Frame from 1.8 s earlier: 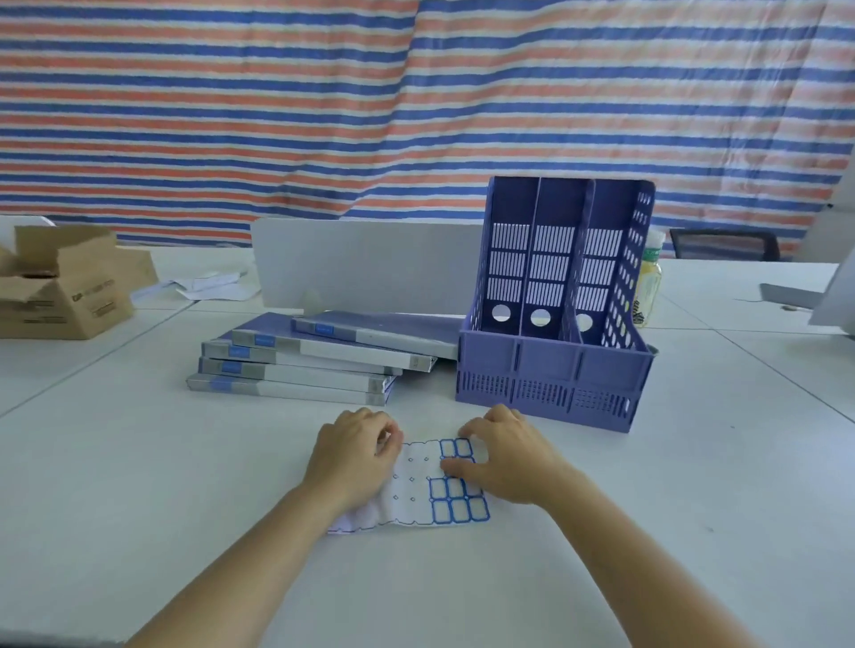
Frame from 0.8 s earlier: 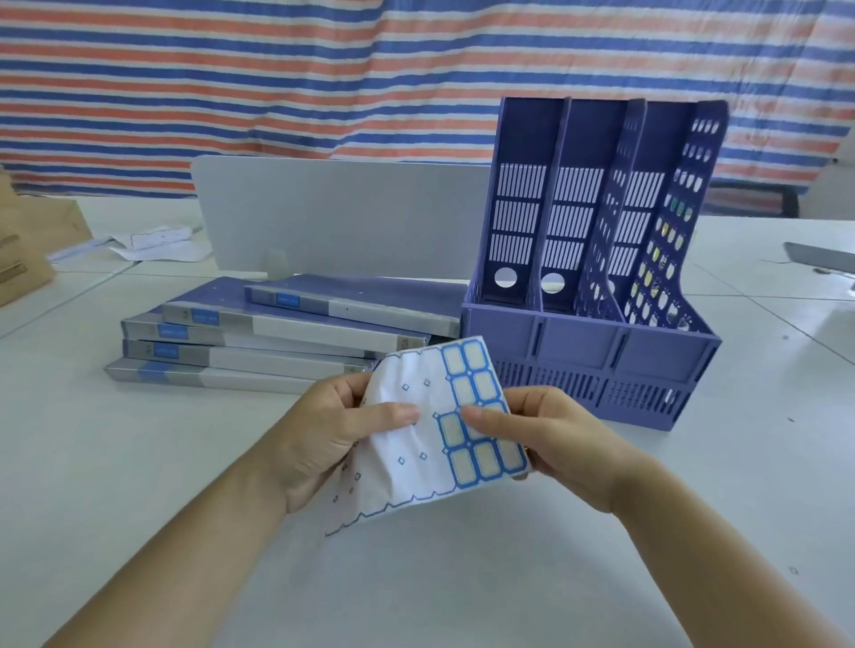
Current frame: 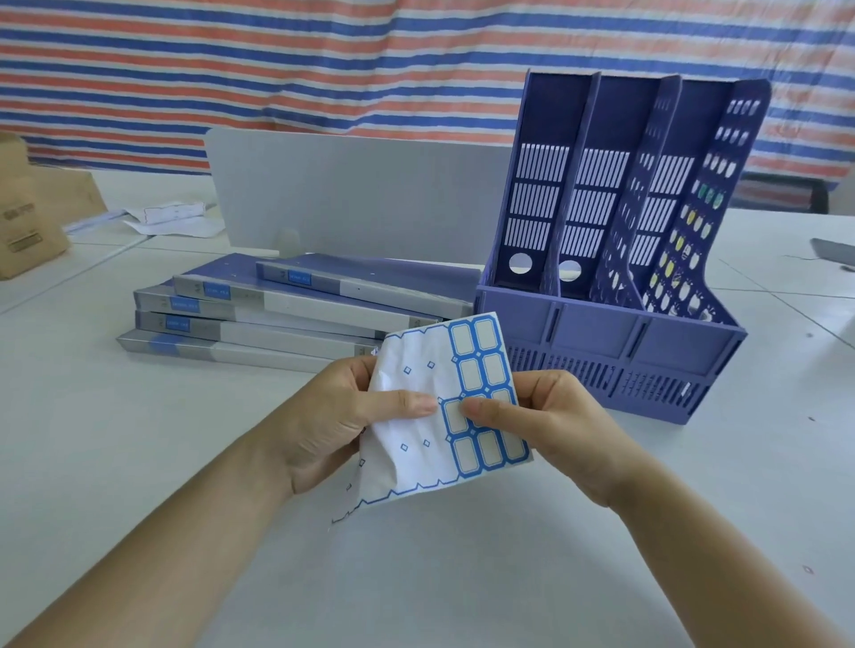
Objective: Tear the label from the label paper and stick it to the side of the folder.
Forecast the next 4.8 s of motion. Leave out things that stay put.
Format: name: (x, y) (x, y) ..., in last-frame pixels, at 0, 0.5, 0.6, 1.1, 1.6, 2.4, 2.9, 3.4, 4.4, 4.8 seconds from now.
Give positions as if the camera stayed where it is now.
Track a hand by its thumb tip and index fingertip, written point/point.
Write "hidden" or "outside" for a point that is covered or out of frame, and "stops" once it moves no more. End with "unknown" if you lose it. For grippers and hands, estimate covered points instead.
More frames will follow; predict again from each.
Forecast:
white label sheet with blue-bordered labels: (427, 414) (430, 416) (430, 417) (425, 427) (414, 421) (401, 417) (410, 421) (410, 421) (252, 415) (252, 415)
small blue-bordered label: (454, 415) (456, 420) (456, 421) (452, 430) (446, 424) (442, 408) (439, 414) (440, 417) (476, 376) (443, 356)
small blue-bordered label: (466, 454) (470, 459) (470, 461) (463, 469) (455, 460) (455, 445) (447, 450) (448, 446) (458, 454) (458, 454)
blue folder with grey spine: (307, 301) (307, 301) (307, 301) (307, 301) (307, 301) (307, 301) (307, 301) (307, 301) (307, 301) (331, 316)
left hand: (435, 411)/(450, 388) (436, 409)/(455, 388) (436, 411)/(453, 388) (436, 417)/(454, 390) (433, 418)/(454, 400) (432, 402)/(471, 383) (428, 405)/(437, 391) (423, 407)/(455, 400) (268, 348)/(287, 289) (272, 336)/(278, 311)
right hand: (466, 408)/(453, 403) (466, 411)/(456, 404) (465, 411)/(455, 404) (462, 421)/(451, 411) (455, 413)/(434, 404) (447, 401)/(471, 351) (446, 411)/(437, 391) (442, 414)/(437, 405) (482, 377)/(472, 389) (441, 362)/(432, 372)

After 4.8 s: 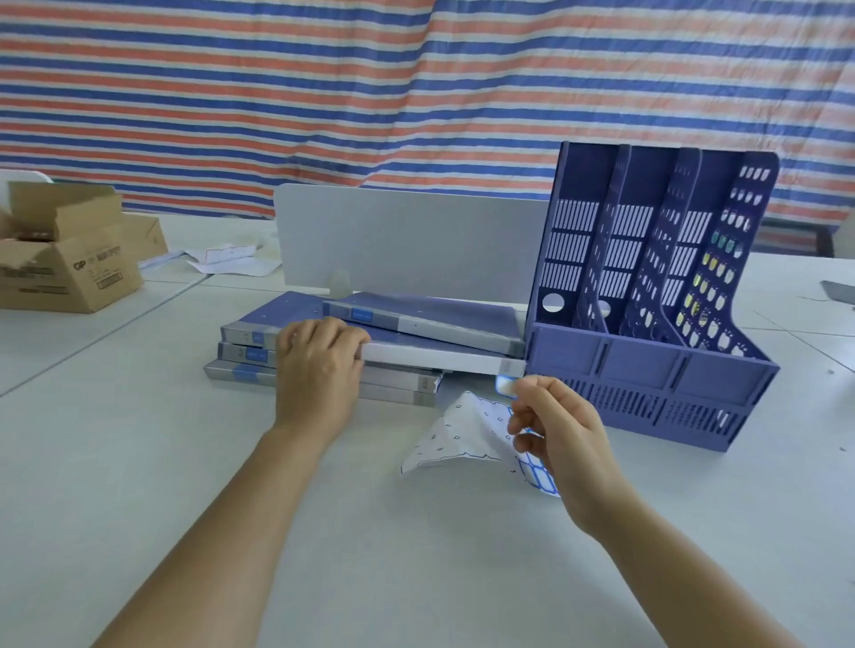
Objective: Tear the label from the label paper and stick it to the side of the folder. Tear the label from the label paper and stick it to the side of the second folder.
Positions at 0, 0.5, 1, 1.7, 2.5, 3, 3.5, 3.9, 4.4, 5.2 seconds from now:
white label sheet with blue-bordered labels: (473, 434) (473, 434) (473, 434) (473, 434) (473, 434) (473, 434) (473, 434) (473, 434) (451, 481) (433, 475)
small blue-bordered label: (506, 385) (423, 354) (405, 356) (408, 355) (409, 355) (405, 348) (404, 344) (399, 364) stops
small blue-bordered label: (518, 476) (518, 476) (518, 476) (518, 476) (518, 476) (518, 476) (518, 476) (518, 476) (499, 523) (475, 511)
blue folder with grey spine: (403, 349) (404, 355) (410, 354) (422, 353) (423, 353) (425, 347) (422, 343) (419, 356) stops
left hand: (348, 365)/(356, 344) (358, 371)/(361, 343) (363, 364)/(366, 340) (377, 357)/(380, 350) (371, 361)/(391, 344) (366, 358)/(358, 330) (364, 352)/(352, 326) (358, 375)/(366, 363) (392, 366)/(392, 363) (438, 460)/(450, 418)
right hand: (512, 389)/(506, 398) (438, 354)/(430, 361) (422, 350)/(417, 362) (423, 347)/(418, 355) (420, 351)/(419, 354) (430, 372)/(421, 347) (421, 410)/(414, 331) (497, 390)/(482, 384) (471, 496)/(487, 421) (490, 402)/(473, 412)

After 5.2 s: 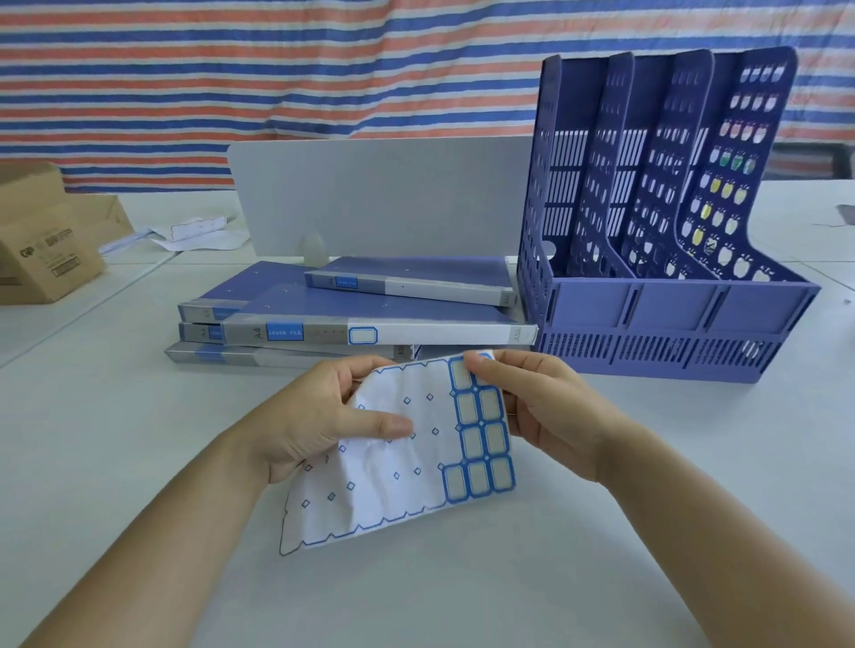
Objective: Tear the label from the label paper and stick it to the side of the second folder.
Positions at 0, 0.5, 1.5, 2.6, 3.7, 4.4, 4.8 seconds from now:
white label sheet with blue-bordered labels: (398, 452) (453, 291) (423, 319) (395, 326) (380, 323) (392, 319) (385, 333)
small blue-bordered label: (456, 482) (506, 329) (435, 385) (435, 399) (428, 390) (427, 388) (426, 401)
left hand: (409, 433)/(423, 386) (340, 286)/(386, 328) (426, 368)/(420, 353) (430, 383)/(419, 364) (419, 371)/(416, 354) (414, 367)/(417, 353) (414, 390)/(420, 362)
right hand: (465, 365)/(449, 377) (515, 318)/(503, 317) (447, 383)/(439, 378) (446, 387)/(434, 371) (439, 381)/(424, 364) (433, 379)/(421, 377) (432, 392)/(430, 400)

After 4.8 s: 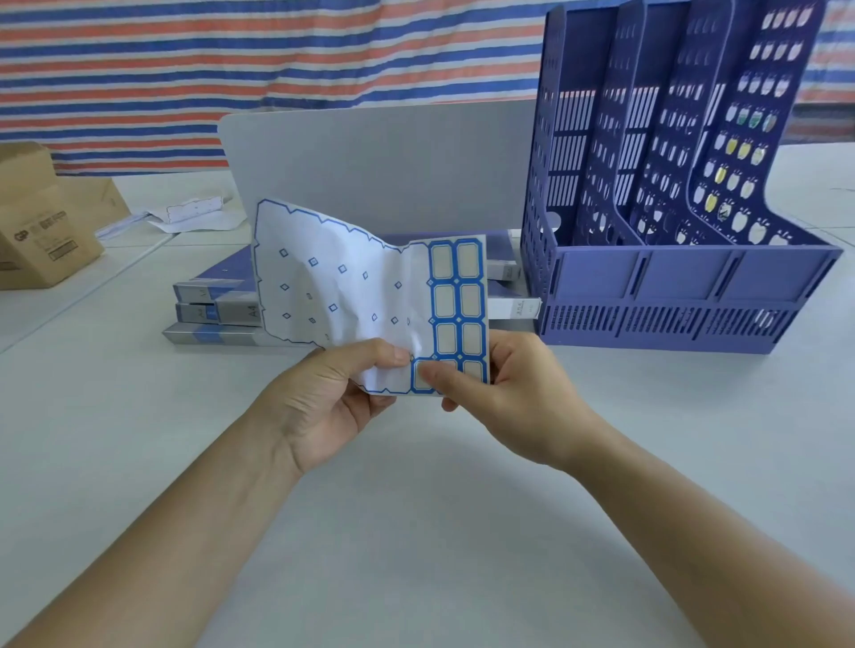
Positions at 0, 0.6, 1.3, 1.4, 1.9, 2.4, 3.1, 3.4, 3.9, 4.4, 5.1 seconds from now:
white label sheet with blue-bordered labels: (374, 301) (374, 292) (374, 299) (369, 299) (372, 299) (375, 293) (383, 295) (382, 295) (390, 302) (391, 302) (438, 373)
small blue-bordered label: (423, 375) (425, 362) (425, 374) (422, 371) (425, 367) (421, 359) (422, 367) (421, 364) (423, 370) (420, 373) (466, 288)
left hand: (412, 365)/(418, 336) (415, 355)/(419, 321) (415, 362)/(417, 328) (414, 363)/(418, 328) (417, 365)/(415, 338) (414, 348)/(405, 322) (414, 349)/(414, 335) (413, 348)/(403, 341) (408, 348)/(411, 343) (408, 350)/(412, 340) (424, 400)/(425, 389)
right hand: (430, 366)/(428, 374) (430, 353)/(422, 355) (430, 363)/(425, 371) (428, 364)/(423, 370) (423, 362)/(418, 363) (424, 350)/(449, 309) (436, 359)/(424, 335) (436, 361)/(426, 343) (435, 365)/(424, 339) (431, 372)/(426, 329) (479, 294)/(481, 291)

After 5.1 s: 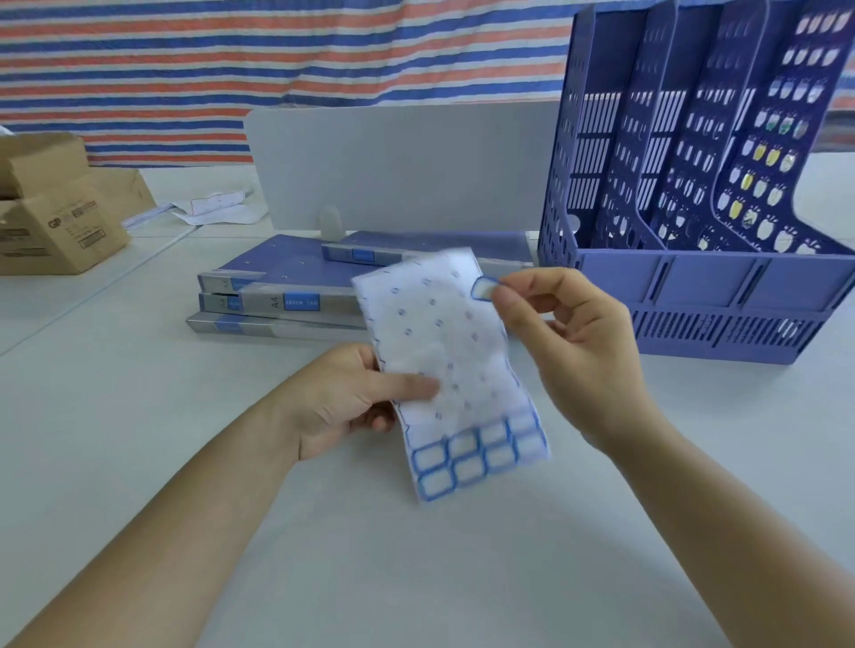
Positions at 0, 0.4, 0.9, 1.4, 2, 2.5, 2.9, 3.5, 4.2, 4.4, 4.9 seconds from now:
white label sheet with blue-bordered labels: (452, 371) (475, 466) stops
small blue-bordered label: (485, 287) (490, 305) (478, 312) (464, 329) (462, 327) (459, 317) (396, 271) (391, 265) stops
blue folder with grey spine: (425, 246) (425, 246) (425, 246) (443, 242) (404, 247) (401, 269) (392, 262) (403, 263) stops
left hand: (439, 397)/(440, 386) (419, 336)/(394, 316) (376, 292)/(363, 305) (404, 259)/(398, 231) (366, 248)/(368, 254) (355, 299)/(363, 270) (342, 280)/(355, 262) (341, 276)/(357, 265) (332, 279)/(371, 259) (337, 271)/(378, 265) (335, 282)/(356, 255)
right hand: (498, 293)/(500, 291) (502, 305)/(500, 306) (493, 316)/(490, 316) (476, 333)/(475, 334) (475, 330)/(474, 331) (474, 322)/(471, 322) (413, 267)/(412, 276) (410, 257)/(405, 267) (413, 257)/(406, 265) (410, 262)/(404, 272) (426, 241)/(431, 236)

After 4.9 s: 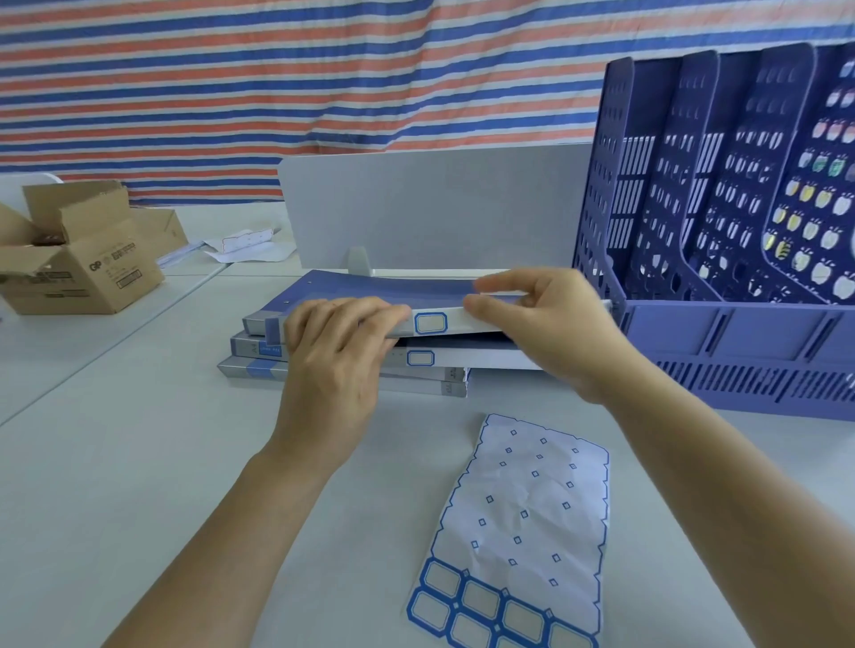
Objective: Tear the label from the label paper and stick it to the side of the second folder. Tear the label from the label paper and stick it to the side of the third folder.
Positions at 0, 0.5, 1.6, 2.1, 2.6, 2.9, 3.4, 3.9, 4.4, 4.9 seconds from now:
white label sheet with blue-bordered labels: (521, 529) (521, 529) (521, 529) (521, 529) (521, 529) (521, 529) (521, 529) (549, 394) (559, 385) (557, 401)
small blue-bordered label: (430, 322) (438, 328) (472, 300) stops
blue folder with grey spine: (448, 318) (449, 325) (462, 289) stops
blue folder with grey spine: (345, 290) (345, 290) (345, 290) (340, 320) (347, 327) (382, 339) (438, 351) (373, 365) stops
left hand: (373, 334)/(396, 307) (389, 338)/(384, 309) (362, 365)/(348, 327) (369, 366)/(356, 341) (368, 365)/(353, 341) (374, 358)/(361, 322) (401, 364)/(402, 339) (427, 330)/(433, 325) (441, 339)/(448, 355) (452, 364)/(459, 361)
right hand: (469, 294)/(472, 287) (451, 309)/(451, 307) (469, 359)/(468, 336) (496, 352)/(477, 330) (509, 361)/(485, 345) (527, 352)/(509, 330) (502, 485)/(530, 416) (582, 367)/(572, 343) (597, 352)/(574, 328) (586, 364)/(562, 346)

